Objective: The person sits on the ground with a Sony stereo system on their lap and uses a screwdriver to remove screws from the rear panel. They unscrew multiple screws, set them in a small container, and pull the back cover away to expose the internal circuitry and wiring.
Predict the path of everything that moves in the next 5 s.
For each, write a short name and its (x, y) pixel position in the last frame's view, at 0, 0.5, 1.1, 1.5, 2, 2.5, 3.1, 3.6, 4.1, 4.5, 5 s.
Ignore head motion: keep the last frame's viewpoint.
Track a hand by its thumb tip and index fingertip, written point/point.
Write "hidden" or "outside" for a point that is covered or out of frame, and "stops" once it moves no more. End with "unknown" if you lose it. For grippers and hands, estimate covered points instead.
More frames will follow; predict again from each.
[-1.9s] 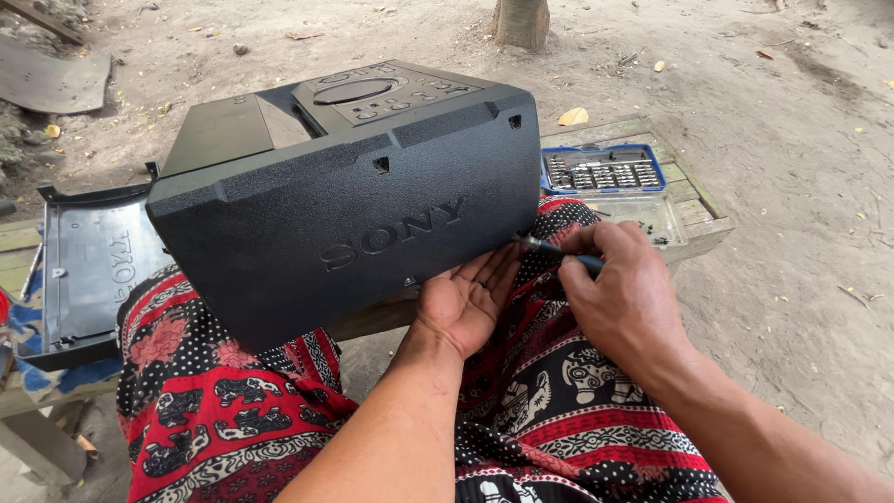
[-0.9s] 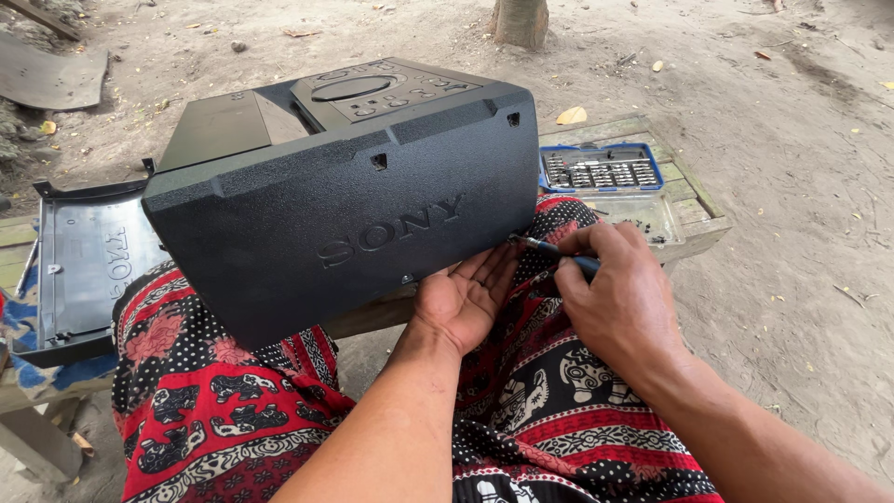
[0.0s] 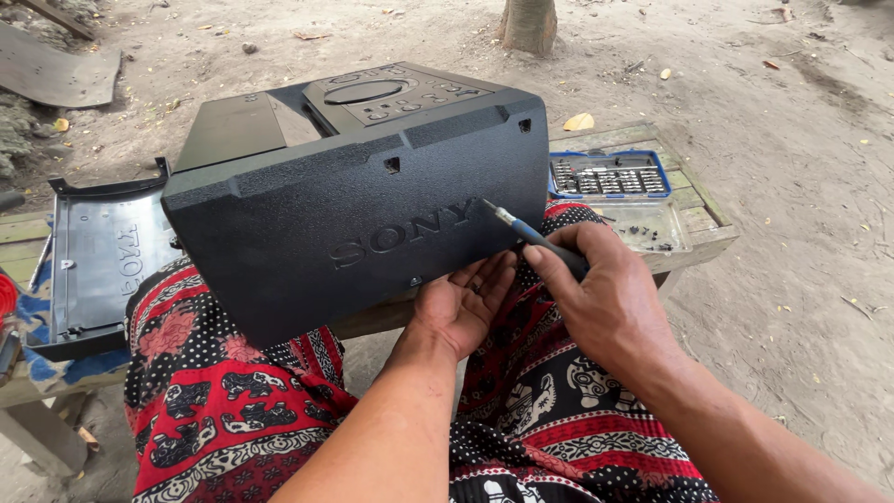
black Sony stereo unit: (345, 140) (350, 139) (352, 142) (365, 165) (360, 172) (348, 171) stops
black Sony cover panel: (366, 218) (368, 218) (382, 230) (401, 264) (400, 285) (380, 284) (368, 274) stops
blue-handled screwdriver: (534, 238) (506, 182) (493, 168) (499, 189) (486, 224) (481, 237) (629, 231) (612, 249) (609, 262) (605, 248) (592, 219)
left hand: (459, 243)/(491, 246) (422, 241)/(456, 242) (334, 292)/(359, 277) (353, 323)/(366, 305) (356, 334)/(370, 326) (363, 340)/(384, 333) (534, 283)/(559, 279) (543, 252)/(558, 255) (562, 234)/(570, 237) (556, 231)/(563, 238) (551, 241)/(561, 251)
right hand: (535, 251)/(553, 250) (515, 189)/(525, 188) (510, 181)/(522, 193) (519, 207)/(531, 211) (512, 247)/(525, 250) (508, 256)/(518, 257) (626, 249)/(612, 265) (602, 276)/(590, 285) (607, 272)/(599, 281) (602, 254)/(602, 272) (585, 250)/(582, 256)

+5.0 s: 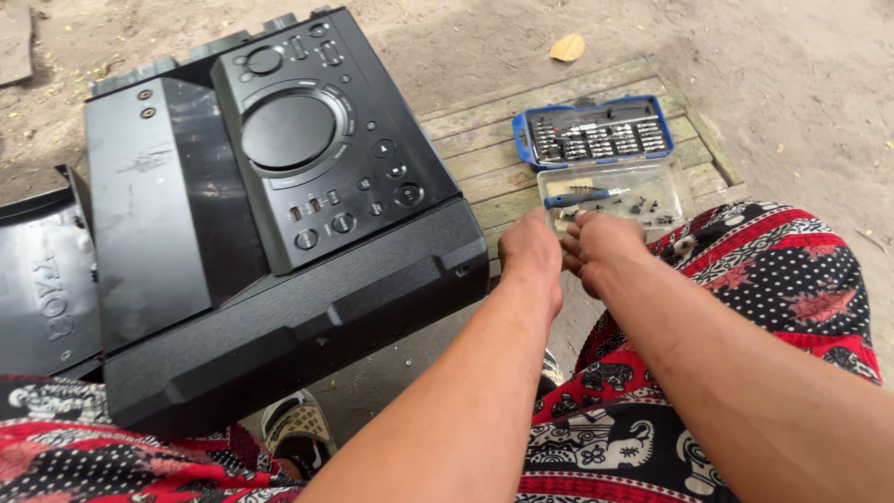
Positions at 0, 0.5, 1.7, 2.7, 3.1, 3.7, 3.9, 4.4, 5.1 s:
black Sony cover panel: (304, 324) (318, 328) (356, 301) (381, 275) (385, 282) (392, 304) (395, 313) (408, 319) (385, 295)
left hand: (538, 207)/(550, 213) (505, 226)/(527, 234) (210, 306)/(206, 310) (278, 339)/(298, 327) (283, 345)/(305, 338) (274, 366)/(301, 353) (262, 372)/(286, 354) (266, 351)/(293, 336) (194, 295)/(247, 273)
right hand: (576, 209)/(573, 215) (509, 183)/(497, 202) (500, 173)/(507, 165) (519, 211)/(503, 231) (513, 214)/(506, 233) (534, 225)/(521, 253) (550, 223)/(528, 242) (578, 191)/(541, 208) (584, 148)/(524, 174)

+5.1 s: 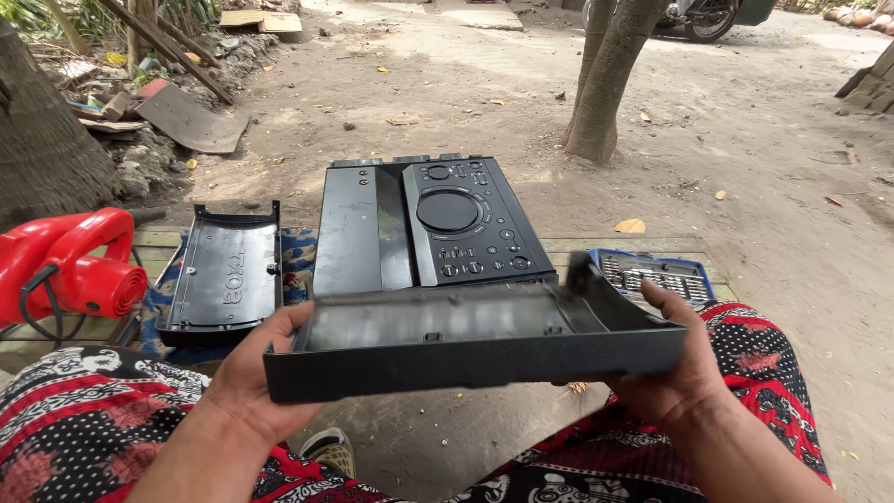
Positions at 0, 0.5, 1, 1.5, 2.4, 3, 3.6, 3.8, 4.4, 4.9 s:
black Sony stereo unit: (426, 231) (426, 231) (426, 231) (426, 231) (426, 231) (426, 231) (412, 243) (415, 241) (421, 242) (424, 239)
black Sony cover panel: (472, 340) (413, 277) (323, 237) (220, 253) (220, 278) stops
left hand: (314, 308)/(354, 307) (285, 289)/(322, 265) (249, 286)/(284, 266) (207, 317)/(215, 294) (209, 340)/(211, 344) (293, 331)/(305, 330) (318, 305)/(326, 310) (321, 302)/(323, 306) (321, 304)/(322, 308) (312, 305)/(314, 306)
right hand: (644, 284)/(590, 295) (545, 242)/(521, 263) (376, 233)/(393, 225) (289, 275)/(295, 262) (287, 309)/(297, 299) (415, 275)/(409, 268) (544, 278)/(560, 263) (545, 289)/(565, 272) (587, 303)/(585, 287) (574, 303)/(574, 289)

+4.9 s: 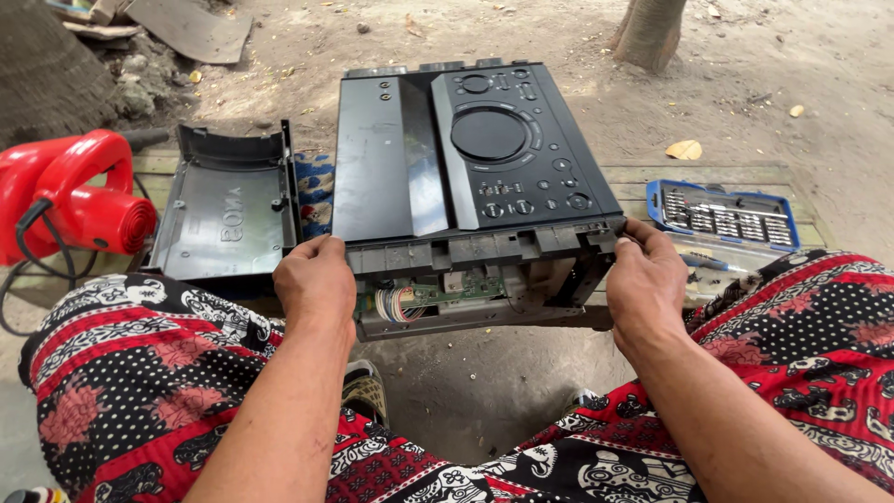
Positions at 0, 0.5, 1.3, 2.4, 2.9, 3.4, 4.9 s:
left hand: (336, 238)/(338, 238) (328, 242)/(334, 240) (438, 268)/(375, 212) (332, 233)/(336, 235) (340, 229)/(356, 239) (348, 231)/(360, 239) (352, 235)/(361, 235)
right hand: (623, 239)/(623, 223) (612, 239)/(616, 224) (584, 245)/(615, 229) (574, 261)/(588, 254) (563, 263)/(575, 251) (566, 262)/(580, 251) (571, 265)/(581, 251)

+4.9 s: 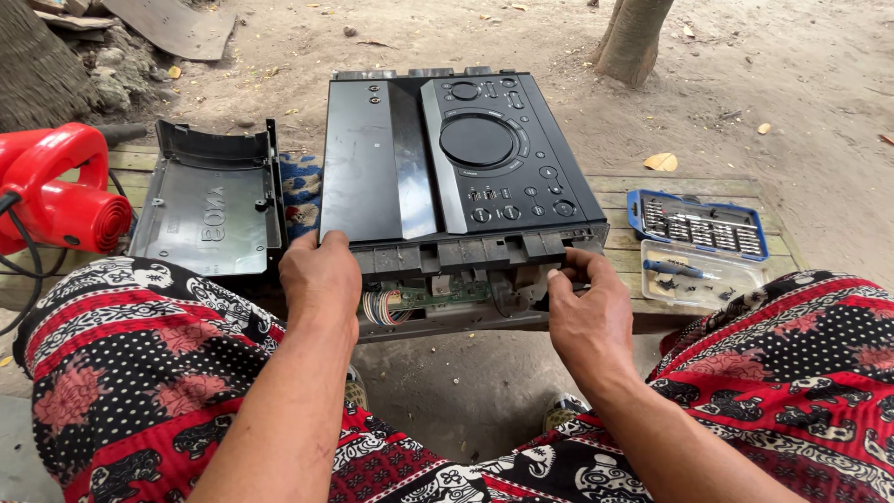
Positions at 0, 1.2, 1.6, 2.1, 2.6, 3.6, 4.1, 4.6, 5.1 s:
blue-handled screwdriver: (677, 268) (647, 279) (676, 289) (663, 282) (674, 292) (592, 294) (585, 282) stops
left hand: (337, 238)/(346, 238) (625, 309)/(624, 301) (616, 311)/(608, 304) (621, 300)/(623, 298) (635, 266)/(661, 290) (574, 285)/(561, 279) (589, 296)/(539, 257) (591, 295)/(534, 251) (597, 275)/(539, 249)
right hand: (554, 271)/(563, 257) (655, 286)/(662, 268) (636, 288)/(639, 278) (643, 275)/(663, 272) (655, 309)/(662, 305) (600, 322)/(582, 337) (597, 319)/(575, 325) (601, 314)/(591, 322) (606, 313)/(586, 330)

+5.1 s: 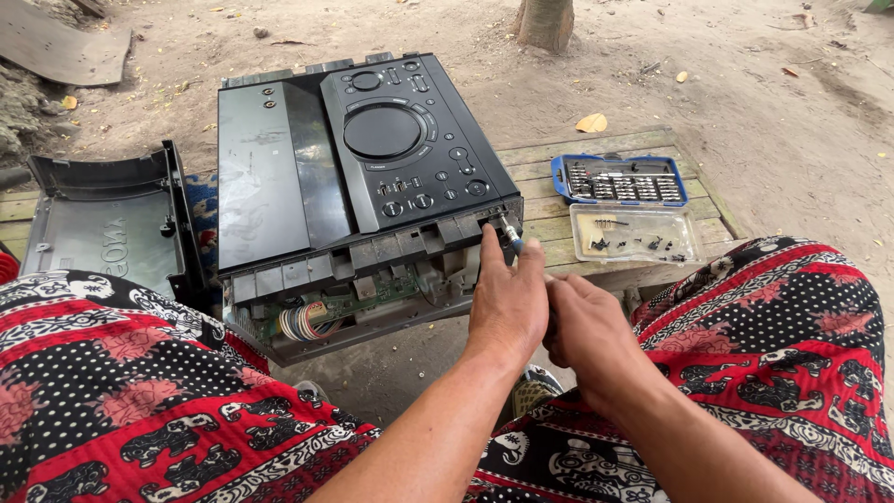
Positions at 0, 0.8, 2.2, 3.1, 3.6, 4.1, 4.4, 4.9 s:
blue-handled screwdriver: (518, 247) (512, 236) (524, 248) (528, 247) (529, 246) (539, 252) (545, 276) (545, 258)
left hand: (533, 244)/(479, 228) (518, 234)/(488, 229) (485, 236)/(462, 185) (486, 241)/(461, 185) (487, 235)/(473, 196) (533, 224)/(530, 250) (522, 232)/(546, 246) (532, 230)/(540, 257)
right hand: (549, 279)/(535, 298) (528, 270)/(525, 271) (532, 257)/(511, 268) (519, 255)/(538, 266) (539, 251)/(535, 266) (528, 260)/(564, 240) (570, 260)/(539, 285) (535, 263)/(549, 264)

